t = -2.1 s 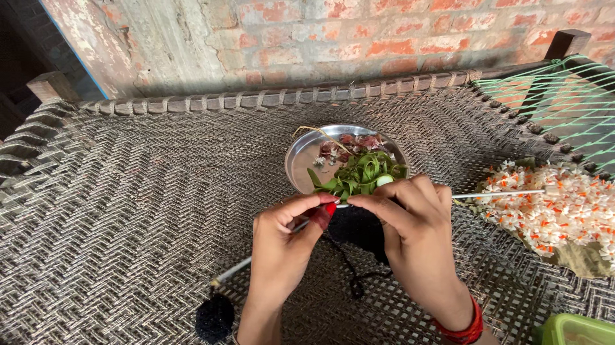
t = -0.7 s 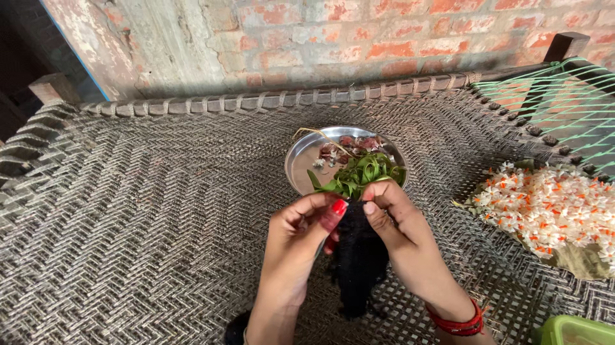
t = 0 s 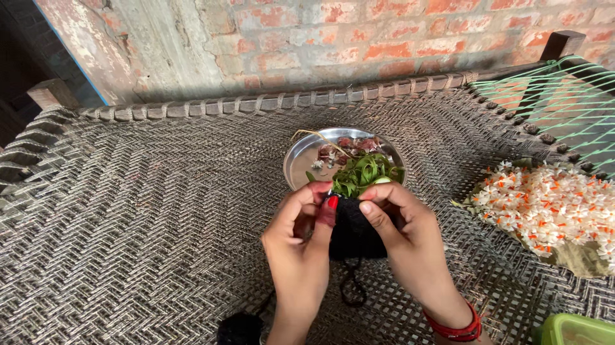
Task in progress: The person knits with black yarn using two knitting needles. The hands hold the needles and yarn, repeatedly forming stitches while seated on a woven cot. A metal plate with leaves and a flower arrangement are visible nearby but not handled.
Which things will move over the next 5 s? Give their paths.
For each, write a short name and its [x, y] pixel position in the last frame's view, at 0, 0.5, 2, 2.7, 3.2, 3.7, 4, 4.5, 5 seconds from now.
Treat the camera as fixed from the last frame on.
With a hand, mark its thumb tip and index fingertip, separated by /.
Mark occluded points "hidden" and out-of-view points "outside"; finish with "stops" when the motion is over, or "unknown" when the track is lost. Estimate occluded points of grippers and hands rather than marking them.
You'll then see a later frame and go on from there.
black knitted piece: [356, 232] [364, 236] [313, 207] [362, 230] [362, 232] [354, 234] [335, 226] [351, 231] [344, 238]
knitting needle with tan knob: [311, 249] [307, 247] [280, 271] [314, 241] [295, 263] [304, 222] [286, 219] [280, 237] [274, 255]
knitting needle with white knob: [406, 211] [405, 216] [294, 176] [444, 191] [400, 220] [415, 208] [398, 207] [374, 205] [303, 209]
left hand: [329, 210]/[327, 189] [345, 214]/[350, 199] [329, 213]/[326, 201] [335, 217]/[339, 203] [343, 217]/[348, 198] [327, 211]/[334, 216] [315, 206]/[325, 210] [347, 233]/[358, 219] [317, 227]/[325, 206]
right hand: [363, 207]/[363, 202] [369, 203]/[358, 188] [351, 212]/[354, 204] [375, 201]/[376, 194] [369, 202]/[371, 194] [359, 218]/[363, 207] [348, 231]/[348, 198] [382, 199]/[373, 188] [372, 210]/[349, 206]

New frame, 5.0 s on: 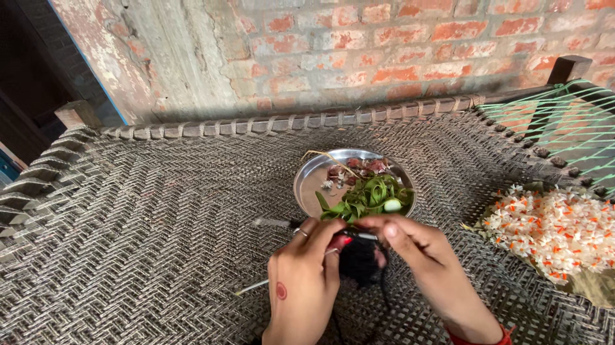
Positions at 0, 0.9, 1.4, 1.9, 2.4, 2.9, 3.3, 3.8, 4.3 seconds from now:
black knitted piece: [357, 259] [351, 229] [326, 233] [314, 276] [324, 273] [334, 277] [338, 285] [334, 282] [361, 289]
knitting needle with tan knob: [288, 274] [321, 274] [338, 274] [435, 229] [431, 225] [424, 220] [414, 225] [413, 231] [386, 217]
knitting needle with white knob: [317, 228] [308, 218] [293, 216] [251, 282] [263, 284] [283, 288] [284, 289] [283, 287] [307, 287]
left hand: [331, 247]/[339, 226] [311, 235]/[309, 217] [289, 233]/[281, 214] [290, 231]/[286, 212] [316, 232]/[313, 217] [329, 238]/[335, 221] [334, 240]/[340, 219] [333, 240]/[337, 218] [356, 242]/[356, 225]
right hand: [386, 231]/[362, 226] [319, 319]/[305, 296] [349, 292]/[346, 293] [415, 228]/[405, 218] [408, 234]/[385, 211] [417, 237]/[388, 214] [413, 240]/[388, 217] [414, 242]/[388, 223] [392, 224]/[396, 214]

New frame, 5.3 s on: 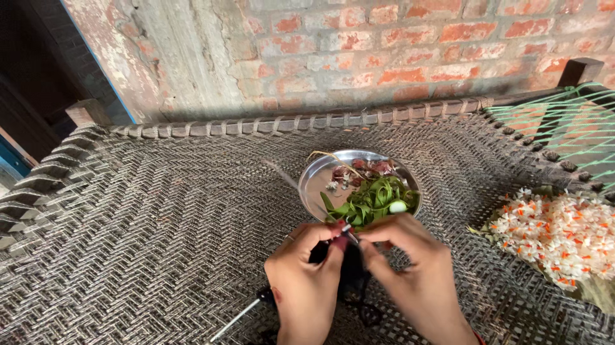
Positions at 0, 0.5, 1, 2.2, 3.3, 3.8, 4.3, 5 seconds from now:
black knitted piece: [348, 271] [353, 294] [351, 266] [353, 285] [345, 256] [363, 297] [356, 278] [368, 278]
knitting needle with tan knob: [312, 203] [396, 226] hidden [457, 218] hidden hidden [452, 210] [458, 216]
knitting needle with white knob: [281, 285] [289, 282] [297, 279] [300, 284] [305, 285] [327, 269] [297, 270] [313, 287]
left hand: [341, 237]/[336, 227] [353, 250]/[357, 235] [341, 233]/[338, 212] [349, 243]/[355, 229] [350, 241]/[341, 236] [363, 252]/[360, 236] [353, 242]/[350, 224] [352, 238]/[351, 226]
right hand: [365, 248]/[365, 235] [382, 238]/[378, 232] [369, 242]/[364, 229] [401, 238]/[376, 220] [377, 247]/[381, 233] [381, 239]/[381, 231] [388, 234]/[394, 225] [376, 239]/[374, 222]

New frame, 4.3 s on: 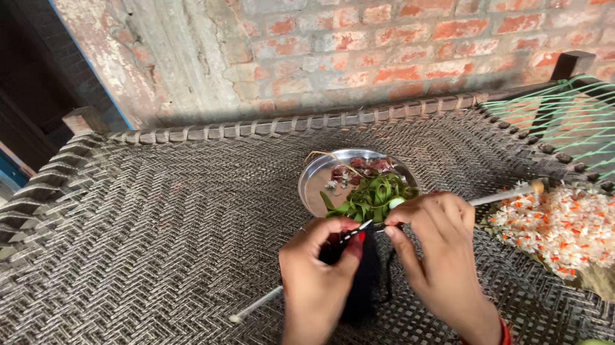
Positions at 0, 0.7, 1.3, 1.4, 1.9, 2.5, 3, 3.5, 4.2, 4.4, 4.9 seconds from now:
black knitted piece: [361, 276] [373, 276] [358, 276] [356, 280] [364, 282] [342, 246] [361, 279] [364, 271] [367, 274] [367, 273] [354, 267]
knitting needle with tan knob: [452, 206] [457, 212] [462, 217] [465, 218] [436, 222] [289, 196] [358, 204] [443, 215] [420, 235] [413, 241] [456, 228]
knitting needle with white knob: [303, 271] [319, 287] [309, 281] [305, 283] [315, 280] [308, 283] [336, 256] [314, 279] [313, 276] stops
left hand: [357, 242]/[353, 223] [356, 238]/[354, 226] [347, 239]/[353, 222] [347, 239]/[352, 223] [357, 241]/[359, 224] [341, 243]/[335, 241] [353, 240]/[352, 230] [354, 237]/[353, 220] [355, 235]/[357, 211] [357, 238]/[356, 222] [346, 241]/[348, 220]
right hand: [391, 233]/[396, 223] [378, 237]/[376, 221] [409, 235]/[381, 214] [405, 235]/[376, 217] [384, 235]/[375, 219] [365, 248]/[365, 232] [376, 235]/[371, 231] [385, 227]/[391, 218] [376, 230]/[374, 222] [381, 234]/[380, 223] [403, 228]/[387, 210]

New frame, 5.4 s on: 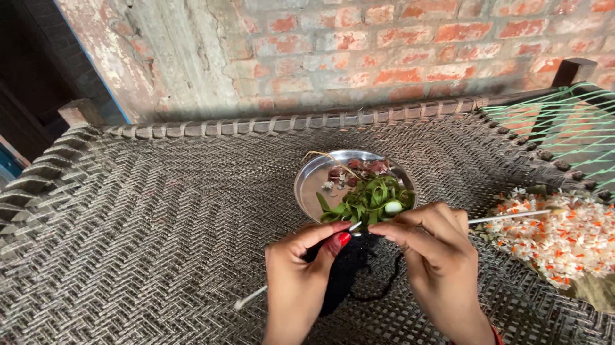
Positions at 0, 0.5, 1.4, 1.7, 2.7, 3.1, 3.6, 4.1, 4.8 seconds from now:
black knitted piece: [344, 271] [347, 277] [332, 245] [366, 286] [360, 278] [362, 278] [355, 281] [348, 277] [359, 289]
knitting needle with tan knob: [454, 223] [461, 222] [287, 191] hidden hidden [410, 253] [426, 248] [462, 227] hidden
knitting needle with white knob: [299, 265] [301, 264] [288, 286] [312, 281] hidden hidden hidden [297, 275] [321, 266]
left hand: [339, 240]/[344, 225] [346, 239]/[352, 225] [338, 243]/[331, 237] [365, 247]/[360, 234] [356, 236]/[356, 210] [356, 236]/[357, 211] [351, 239]/[351, 225] [341, 244]/[347, 228] [351, 254]/[348, 239]
right hand: [395, 236]/[377, 225] [397, 237]/[379, 225] [358, 254]/[360, 242] [381, 236]/[379, 230] [372, 239]/[371, 228] [374, 239]/[373, 229] [377, 240]/[367, 219] [384, 240]/[371, 227] [381, 244]/[386, 232]

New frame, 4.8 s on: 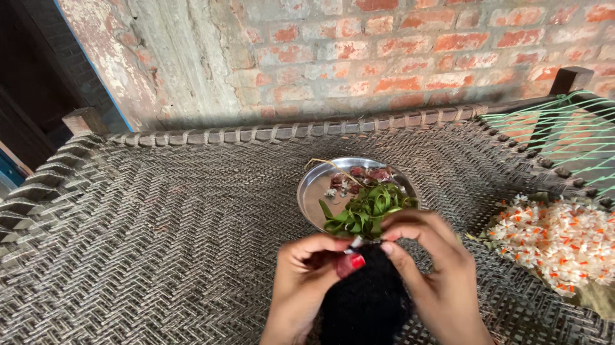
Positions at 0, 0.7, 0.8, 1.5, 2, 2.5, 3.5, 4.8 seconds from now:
black knitted piece: [365, 295] [368, 296] [364, 296] [364, 291] [356, 282] [366, 294] [355, 285] [360, 277]
knitting needle with tan knob: hidden hidden hidden hidden [450, 242] [424, 241] [419, 225] [396, 240]
knitting needle with white knob: [327, 272] [336, 274] [334, 274] [333, 267] [313, 267] [329, 276] [334, 258] [288, 284]
left hand: [357, 260]/[354, 244] [365, 256]/[360, 244] [362, 258]/[358, 241] [355, 244]/[354, 212] [347, 242]/[354, 224] [363, 249]/[365, 232] [345, 238]/[347, 224] [356, 244]/[354, 225]
right hand: [387, 250]/[391, 238] [385, 243]/[386, 233] [386, 244]/[383, 236] [376, 247]/[379, 236] [389, 237]/[390, 228] [381, 245]/[381, 235] [382, 233]/[383, 225] [381, 242]/[380, 221]

